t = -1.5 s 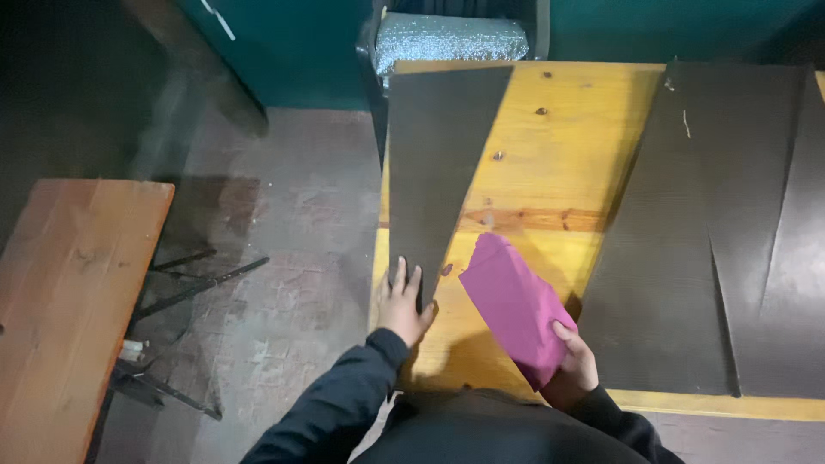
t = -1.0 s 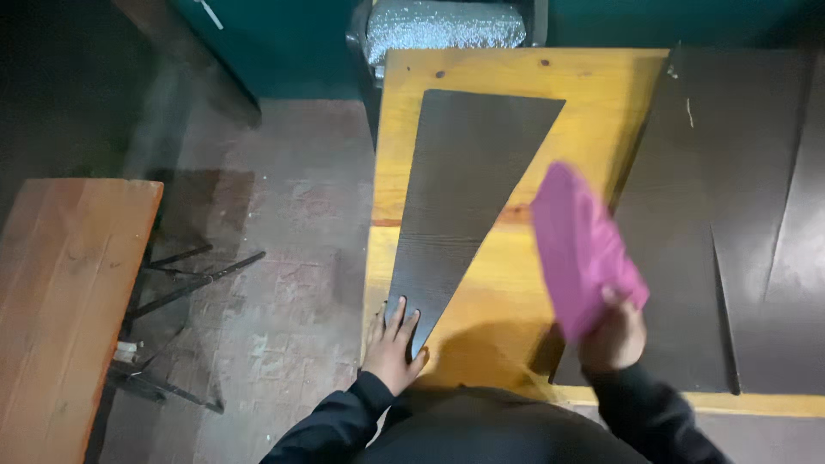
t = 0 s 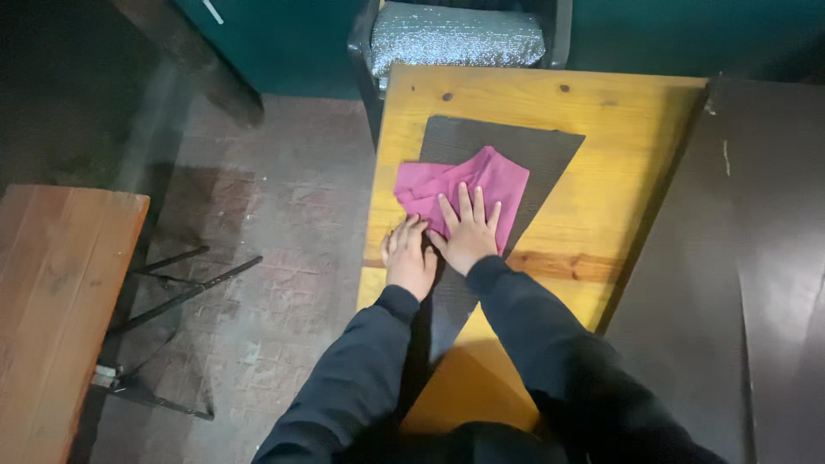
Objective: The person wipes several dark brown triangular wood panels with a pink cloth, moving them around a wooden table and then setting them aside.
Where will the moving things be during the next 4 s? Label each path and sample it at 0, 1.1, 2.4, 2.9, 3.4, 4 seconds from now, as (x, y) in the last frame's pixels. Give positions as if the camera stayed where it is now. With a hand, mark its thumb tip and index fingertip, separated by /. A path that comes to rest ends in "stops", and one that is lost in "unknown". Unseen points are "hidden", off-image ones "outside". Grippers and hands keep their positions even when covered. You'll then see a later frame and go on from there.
pink cloth: (467, 196) (505, 157) (505, 151) (505, 157) (466, 170) (485, 141)
left hand: (432, 250)/(426, 225) (455, 205)/(445, 173) (453, 206)/(451, 187) (457, 211)/(456, 191) (457, 213)/(450, 211) (438, 207)/(437, 185)
right hand: (432, 233)/(441, 195) (486, 201)/(483, 168) (499, 194)/(488, 159) (537, 144)/(553, 117) (477, 187)/(466, 163) (461, 152)/(478, 124)

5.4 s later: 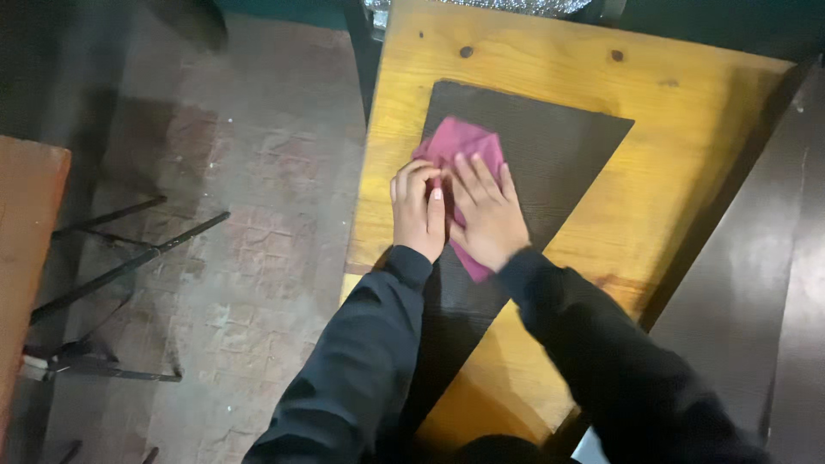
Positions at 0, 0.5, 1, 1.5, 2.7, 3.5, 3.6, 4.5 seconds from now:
pink cloth: (464, 187) (509, 166) (525, 168) (506, 208) (494, 211) (464, 252) (496, 218) (458, 237)
left hand: (435, 189)/(440, 174) (440, 185)/(450, 192) (419, 312)/(424, 295) (410, 313)/(419, 298) (415, 310)/(419, 302) (413, 308)/(414, 310) stops
right hand: (444, 216)/(443, 168) (477, 180)/(496, 137) (487, 183)/(514, 139) (489, 244)/(483, 190) (462, 223)/(483, 183) (454, 279)/(441, 239) (474, 241)/(479, 200) (438, 267)/(432, 220)

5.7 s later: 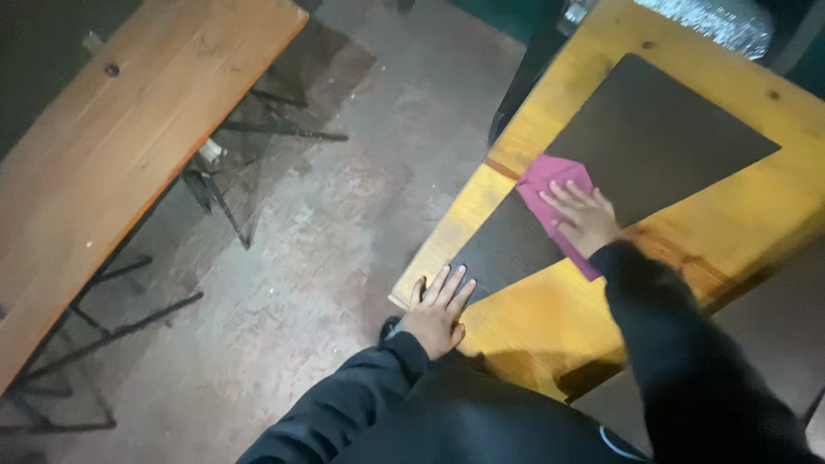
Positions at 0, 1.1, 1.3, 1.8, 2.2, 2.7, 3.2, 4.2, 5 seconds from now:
pink cloth: (562, 206) (515, 251) (493, 272) (464, 284) (500, 267) (498, 247) (485, 267) (434, 321) (538, 380)
left hand: (461, 328)/(473, 281) (396, 340)/(419, 305) (393, 340)/(415, 303) (389, 336)/(412, 302) (388, 335)/(411, 302) (389, 336)/(412, 301) (390, 337)/(405, 284) (380, 332)/(390, 280) (508, 395)/(524, 350)
right hand: (548, 223)/(535, 197) (491, 260)/(493, 234) (516, 278)/(506, 254) (446, 309)/(446, 283) (487, 284)/(492, 264) (488, 263)/(486, 246) (462, 288)/(460, 268) (430, 322)/(425, 307) (569, 423)/(584, 387)

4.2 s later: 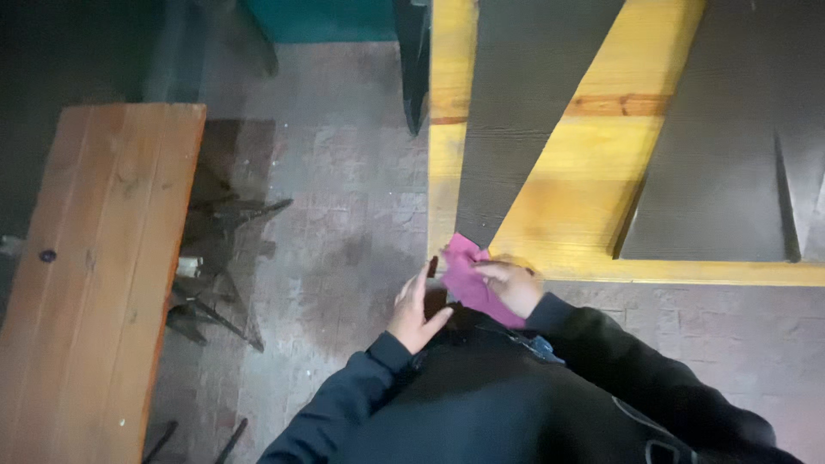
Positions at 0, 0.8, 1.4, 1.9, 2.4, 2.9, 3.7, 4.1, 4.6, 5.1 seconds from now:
pink cloth: (480, 280) (598, 262) (759, 252) outside outside outside stops
left hand: (449, 309)/(429, 263) (584, 278)/(569, 241) (789, 252)/(763, 238) outside (797, 229)/(792, 236) (678, 217)/(676, 216) (513, 240)/(510, 231) (468, 271)/(447, 229) (464, 237)/(449, 235) (458, 235)/(451, 241)
right hand: (481, 275)/(469, 267) (639, 267)/(632, 234) outside outside outside outside (729, 216)/(715, 214) (618, 220)/(606, 220) (563, 199)/(553, 195) (515, 191)/(518, 192)

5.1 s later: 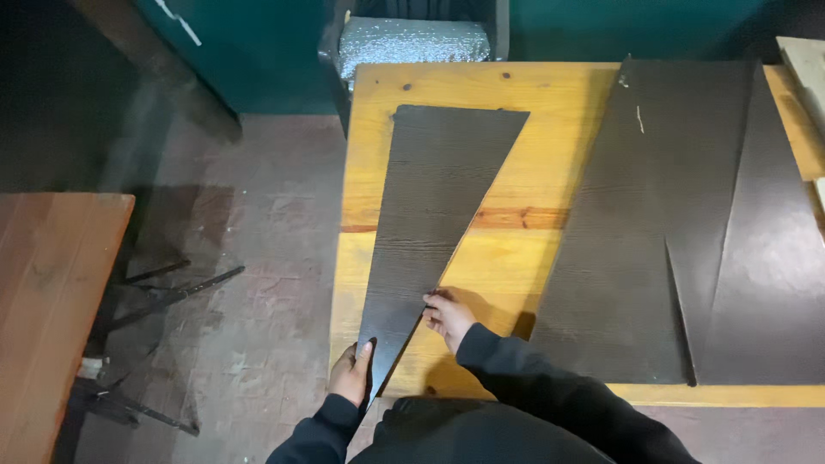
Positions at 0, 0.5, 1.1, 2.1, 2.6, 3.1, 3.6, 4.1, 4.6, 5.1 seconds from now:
dark brown triangular wood panel: (432, 206) (498, 165) (536, 161) (547, 168) stops
left hand: (367, 343)/(368, 343) (420, 289)/(415, 299) (480, 273)/(473, 283) (501, 280)/(477, 294) (501, 284)/(481, 296) (489, 318)/(482, 327) (581, 373)/(582, 365) (621, 381)/(617, 344) (621, 378)/(614, 343) (561, 350)/(555, 330)
right hand: (427, 296)/(432, 295) (484, 253)/(490, 250) (578, 222)/(587, 206) (671, 333)/(651, 329) (658, 344)/(645, 338) (670, 362)/(659, 355) (703, 406)/(692, 397) (767, 374)/(758, 356) (735, 388)/(725, 364) (745, 378)/(741, 360)

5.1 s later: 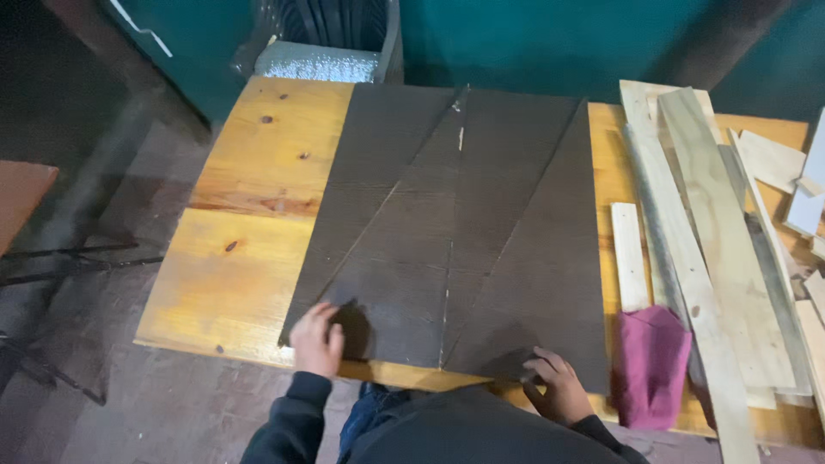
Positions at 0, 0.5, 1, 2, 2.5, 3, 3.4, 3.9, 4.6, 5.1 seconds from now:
dark brown triangular wood panel: (367, 168) (367, 168) (362, 170) (311, 150) (247, 150) (240, 141) (244, 146) stops
dark brown triangular wood panel: (400, 268) (400, 268) (400, 268) (400, 268) (400, 268) (400, 268) (400, 268) (400, 268) (396, 273) (364, 264)
left hand: (337, 328)/(337, 310) (308, 310)/(314, 311) (304, 303)/(301, 303) (252, 321)/(240, 313) (202, 308)/(190, 300) (192, 291)/(178, 272) (203, 285)/(177, 265) (293, 304)/(301, 304) (315, 299)/(319, 314) (275, 317)/(282, 328)
right hand: (526, 383)/(525, 366) (436, 336)/(437, 324) (373, 267)/(346, 275) (297, 227)/(316, 226) (238, 217)/(257, 215) (272, 218)/(278, 217) (287, 265)/(284, 271) (384, 292)/(380, 294) (459, 320)/(454, 320) (420, 315)/(423, 306)

